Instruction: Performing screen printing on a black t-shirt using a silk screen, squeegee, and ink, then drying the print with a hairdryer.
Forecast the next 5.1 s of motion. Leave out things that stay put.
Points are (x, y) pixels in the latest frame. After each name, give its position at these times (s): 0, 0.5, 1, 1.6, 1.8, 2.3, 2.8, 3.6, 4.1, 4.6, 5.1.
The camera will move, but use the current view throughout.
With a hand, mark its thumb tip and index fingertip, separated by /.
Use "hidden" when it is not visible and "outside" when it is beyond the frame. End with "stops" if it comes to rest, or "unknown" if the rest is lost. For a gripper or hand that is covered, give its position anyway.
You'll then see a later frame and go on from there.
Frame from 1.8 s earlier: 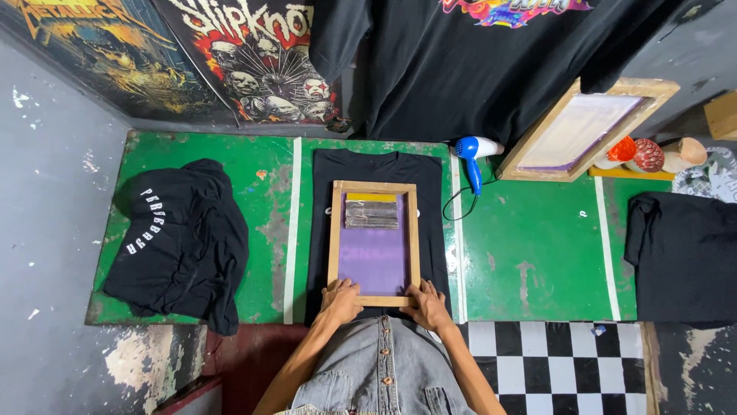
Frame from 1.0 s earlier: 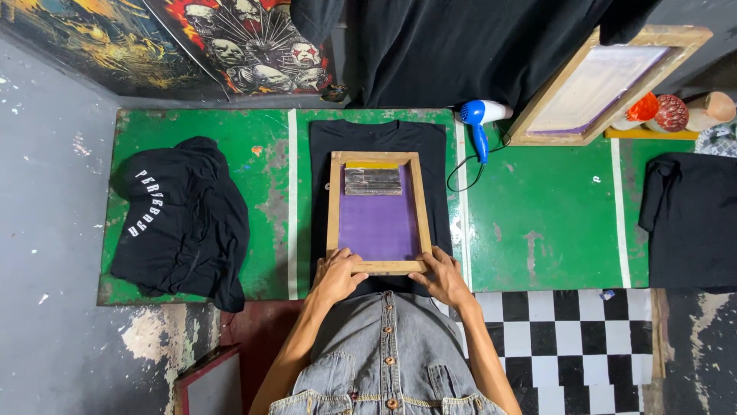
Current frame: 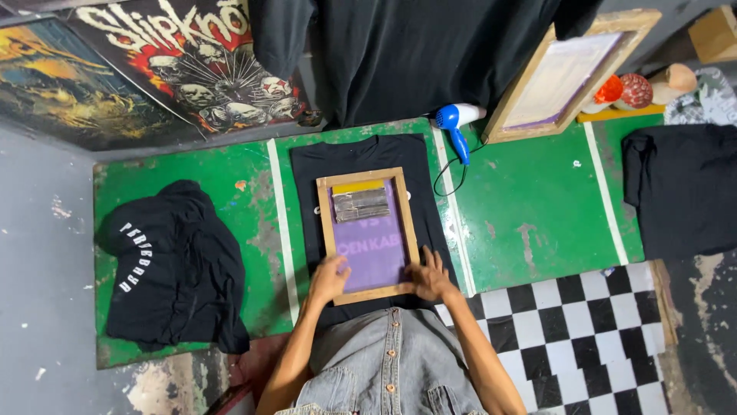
wooden silk screen with purple mesh and squeegee: (368, 235) (374, 228) (413, 226) (518, 208) (526, 212) (523, 210) (528, 208) (543, 206) stops
blue and white hair dryer: (454, 121) (454, 121) (454, 121) (454, 121) (454, 121) (454, 121) (454, 121) (469, 116) (471, 130) (444, 225) (464, 230)
left hand: (349, 269)/(347, 261) (342, 238)/(325, 229) (377, 243)/(360, 241) (482, 221)/(466, 216) (489, 222)/(474, 217) (490, 221)/(474, 218) (487, 220)/(468, 217) (451, 241)/(444, 240) (421, 251)/(418, 250) (440, 245)/(431, 239) (469, 252)/(459, 247)
right hand: (398, 289)/(405, 272) (406, 235)/(418, 218) (454, 223)/(460, 210) (558, 214)/(567, 206) (563, 215)/(571, 208) (557, 213)/(564, 206) (559, 211)/(569, 199) (464, 153)/(474, 139) (474, 165)/(479, 149) (468, 258)/(462, 235) (471, 260)/(470, 245)

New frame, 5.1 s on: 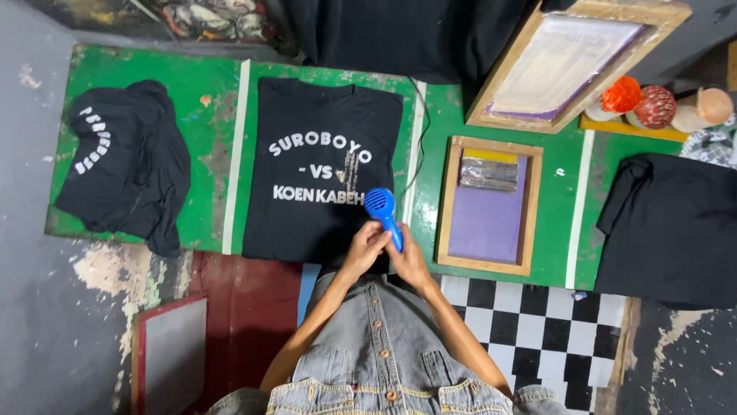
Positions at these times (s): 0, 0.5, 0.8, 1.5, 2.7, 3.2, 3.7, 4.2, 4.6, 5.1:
blue and white hair dryer: (382, 209) (415, 204) (294, 213) (318, 177) (329, 117) (297, 170) (315, 150) (231, 186) (382, 180) (207, 197)
left hand: (391, 233)/(387, 226) (344, 228)/(344, 220) (303, 217)/(296, 197) (307, 217)/(305, 192) (286, 184)/(289, 163) (302, 221)/(306, 197) (284, 195)/(289, 172) (322, 235)/(323, 224) (280, 210)/(271, 182) (291, 212)/(307, 208)
right hand: (384, 241)/(390, 226) (407, 235)/(414, 215) (304, 230)/(315, 237) (329, 206)/(334, 205) (334, 144)/(339, 155) (306, 202)/(312, 201) (323, 177)/(329, 182) (268, 215)/(269, 209) (383, 201)/(385, 205) (243, 222)/(252, 218)

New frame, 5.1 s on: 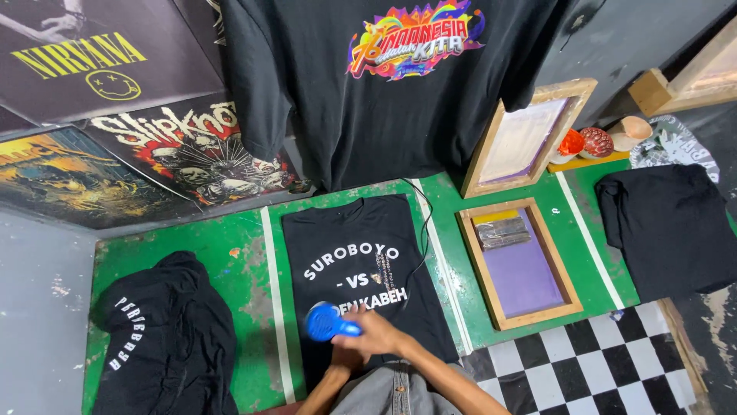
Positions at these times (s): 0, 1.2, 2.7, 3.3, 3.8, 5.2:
blue and white hair dryer: (326, 323) (357, 311) (389, 293) (376, 298) (476, 265) (366, 312)
left hand: (345, 323)/(357, 313) (383, 338)/(372, 313) (375, 332)/(371, 306) (401, 333)/(394, 310) (354, 303)/(348, 278) (420, 328)/(426, 304)
right hand: (339, 341)/(342, 334) (363, 332)/(359, 325) (390, 316)/(389, 311) (384, 319)/(382, 314) (462, 282)/(461, 285) (380, 326)/(374, 314)

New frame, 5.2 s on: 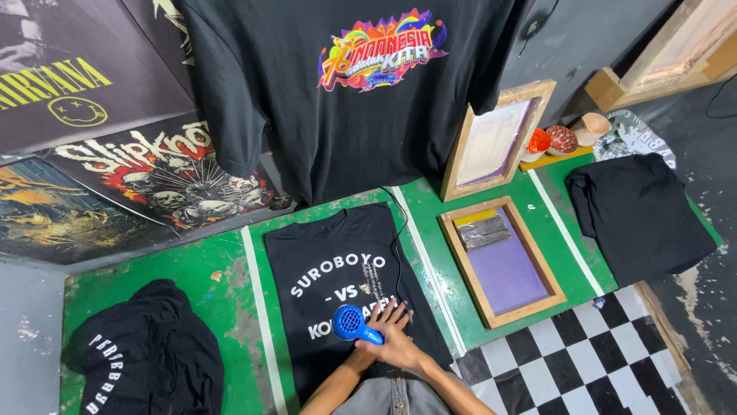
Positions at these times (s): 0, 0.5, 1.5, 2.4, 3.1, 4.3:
blue and white hair dryer: (351, 324) (446, 267) (389, 272) (327, 292) (456, 249) (345, 288)
left hand: (407, 335)/(412, 311) (350, 316)/(343, 290) (363, 319)/(350, 295) (350, 301)/(336, 280) (332, 296)/(317, 277) (353, 293)/(351, 271)
right hand: (366, 337)/(360, 325) (432, 285)/(431, 287) (381, 290)/(387, 291) (329, 311)/(334, 307) (441, 260)/(439, 273) (349, 308)/(353, 305)

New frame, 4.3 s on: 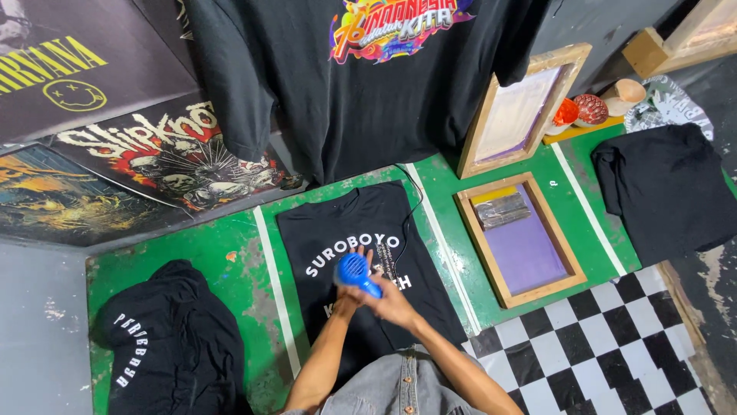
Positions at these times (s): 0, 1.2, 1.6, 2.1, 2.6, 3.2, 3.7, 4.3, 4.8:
blue and white hair dryer: (355, 272) (404, 240) (404, 238) (437, 222) (372, 265) (449, 227) (370, 275) (434, 228) (411, 234)
left hand: (363, 274)/(360, 252) (365, 263)/(356, 242) (366, 262)/(354, 242) (362, 260)/(351, 240) (400, 270)/(389, 247) (367, 257)/(356, 238) (406, 267)/(400, 244) (386, 257)/(373, 238) (382, 258)/(373, 243)
right hand: (358, 292)/(363, 289) (396, 258)/(402, 264) (396, 259)/(400, 260) (425, 239)/(429, 247) (379, 285)/(382, 283) (435, 244)/(438, 252) (381, 293)/(386, 293) (424, 246)/(426, 253) (403, 251)/(408, 257)

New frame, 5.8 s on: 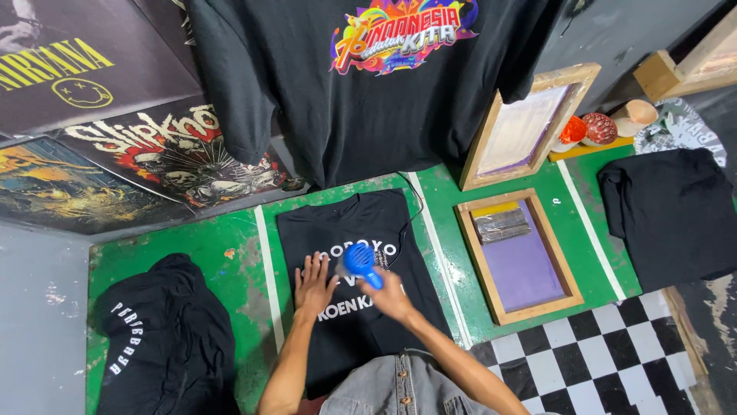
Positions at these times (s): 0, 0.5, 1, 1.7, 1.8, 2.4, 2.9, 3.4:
blue and white hair dryer: (360, 262) (342, 266) (420, 247) (348, 273) (384, 261) (337, 280) (442, 244) (358, 275)
left hand: (336, 279)/(327, 254) (353, 287)/(346, 268) (328, 280)/(318, 258) (323, 275)/(330, 257) (338, 279)/(326, 257) (366, 285)/(361, 260) (334, 268)/(324, 247) (382, 297)/(380, 273)
right hand: (356, 285)/(362, 282) (336, 282)/(346, 290) (409, 258)/(416, 276) (343, 290)/(356, 298) (374, 277)/(386, 287) (343, 301)/(346, 293) (423, 260)/(427, 270) (351, 295)/(358, 294)

